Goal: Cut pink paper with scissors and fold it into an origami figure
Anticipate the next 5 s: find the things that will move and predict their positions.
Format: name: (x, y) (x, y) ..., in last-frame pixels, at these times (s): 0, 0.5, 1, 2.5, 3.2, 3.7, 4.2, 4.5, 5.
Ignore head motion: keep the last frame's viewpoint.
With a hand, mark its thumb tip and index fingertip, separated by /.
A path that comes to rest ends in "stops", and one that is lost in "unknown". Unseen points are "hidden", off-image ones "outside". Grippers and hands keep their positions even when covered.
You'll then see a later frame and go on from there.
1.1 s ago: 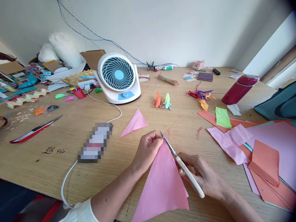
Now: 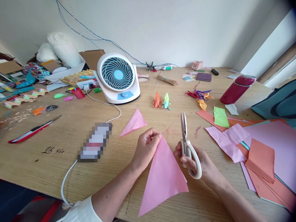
pink folded paper triangle: (163, 176) (165, 166) (166, 167) (162, 144) (165, 147) (163, 143) (161, 142) stops
white-handled scissors: (186, 144) (188, 145) (185, 145) (201, 133) (193, 132) (195, 134) stops
folded orange paper: (261, 160) (261, 160) (261, 160) (261, 160) (261, 160) (261, 160) (262, 160) (262, 159) (219, 138)
crumpled pink paper scraps: (229, 141) (229, 141) (229, 141) (229, 141) (229, 141) (229, 141) (229, 141) (229, 141) (235, 128)
left hand: (162, 134)/(159, 143) (172, 140)/(163, 147) (166, 135)/(159, 145) (161, 130)/(156, 130) (163, 133)/(158, 131) (158, 131)/(156, 129) (156, 129)/(155, 126) stops
right hand: (178, 158)/(177, 154) (177, 155)/(180, 152) (175, 157)/(178, 154) (202, 138)/(205, 141) (197, 138)/(197, 134) (214, 135)/(213, 129) (255, 155)/(284, 154) (257, 157)/(280, 155) (219, 136)/(223, 134)

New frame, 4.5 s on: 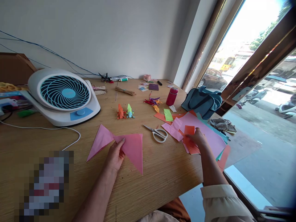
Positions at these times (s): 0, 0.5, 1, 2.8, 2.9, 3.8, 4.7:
folded orange paper: (189, 135) (170, 131) (178, 124) (161, 116) (163, 117) hidden (160, 112)
crumpled pink paper scraps: (174, 129) (174, 122) (172, 128) (157, 109) (158, 109) hidden (166, 112)
right hand: (188, 135)/(195, 130) (170, 129)/(171, 127) (177, 122)/(179, 122) (159, 119)/(160, 118) (160, 120)/(161, 119) unknown

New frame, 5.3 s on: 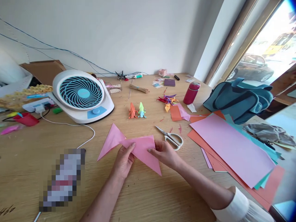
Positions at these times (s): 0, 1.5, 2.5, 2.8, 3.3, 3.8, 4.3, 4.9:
pink folded paper triangle: (145, 151) (151, 154) (145, 160) (148, 154) (148, 148) (147, 155) (148, 168) (148, 175)
left hand: (137, 143)/(135, 141) (136, 142)/(135, 151) (134, 142)/(130, 151) (145, 149)/(140, 154) (142, 148)/(141, 150) (132, 151)/(135, 149) (143, 157)/(144, 158) (148, 166)/(153, 163)
right hand: (146, 149)/(147, 151) (158, 139)/(162, 150) (155, 146)/(160, 155) (158, 143)/(162, 153) (154, 155)/(154, 157) (160, 153)/(152, 150) (164, 162)/(153, 159) (158, 173)/(151, 160)

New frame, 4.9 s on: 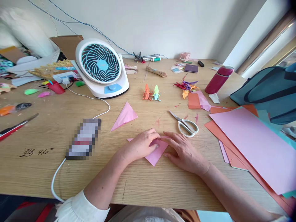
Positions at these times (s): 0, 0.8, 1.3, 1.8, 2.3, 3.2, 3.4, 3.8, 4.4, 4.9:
pink folded paper triangle: (155, 152) (152, 147) (153, 146) (153, 148) (155, 149) (154, 151) stops
left hand: (156, 144)/(162, 142) (147, 166)/(158, 149) (148, 154)/(151, 156) (150, 160)/(152, 151) (151, 155)/(157, 152) (149, 140)/(145, 144) (149, 138)/(146, 142) stops
right hand: (165, 152)/(160, 139) (169, 147)/(164, 145) (169, 149)/(165, 146) (166, 151)/(163, 154) (172, 151)/(168, 155) (174, 148)/(175, 151) (175, 148)/(176, 152) (175, 148)/(176, 152) (174, 147)/(175, 150) (174, 152)/(164, 147)

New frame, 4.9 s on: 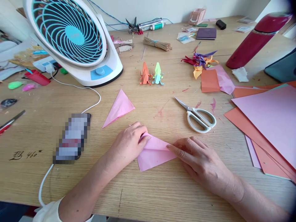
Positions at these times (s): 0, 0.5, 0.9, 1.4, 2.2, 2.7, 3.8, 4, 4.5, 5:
pink folded paper triangle: (154, 153) (155, 153) (155, 153) (158, 158) (166, 154) (160, 155) (166, 155) (164, 153) (165, 157) (165, 159)
left hand: (147, 135)/(144, 141) (146, 136)/(144, 138) (148, 136)/(148, 135) (162, 148)/(160, 143) (171, 145)/(168, 143) (168, 140)/(160, 140) (172, 136)/(167, 140) (175, 134)/(167, 137) (176, 135)/(168, 140) (178, 136)/(169, 140)
right hand: (182, 155)/(168, 148) (181, 156)/(167, 148) (181, 155)/(167, 148) (181, 153)/(167, 147) (187, 141)/(182, 128) (173, 132)/(172, 125) (179, 130)/(176, 131) (180, 127)/(178, 129) (180, 129)/(178, 132) (181, 129)/(180, 134)

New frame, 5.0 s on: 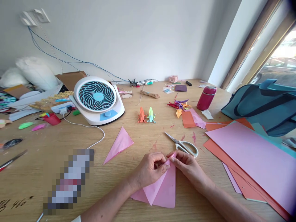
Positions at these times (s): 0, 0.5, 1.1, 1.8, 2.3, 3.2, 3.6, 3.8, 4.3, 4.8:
left hand: (170, 165)/(163, 170) (169, 164)/(164, 169) (169, 166)/(167, 168) (168, 169)/(168, 169) (170, 167)/(168, 169) (171, 166)/(169, 169) (170, 166)/(168, 169) (170, 165)/(171, 167) (170, 166)/(178, 160) (169, 165)/(176, 161)
right hand: (171, 158)/(171, 163) (171, 159)/(171, 164) (170, 162)/(170, 166) (169, 162)/(171, 165) (170, 162)/(170, 165) (170, 167)/(171, 165) (172, 161)/(173, 164) stops

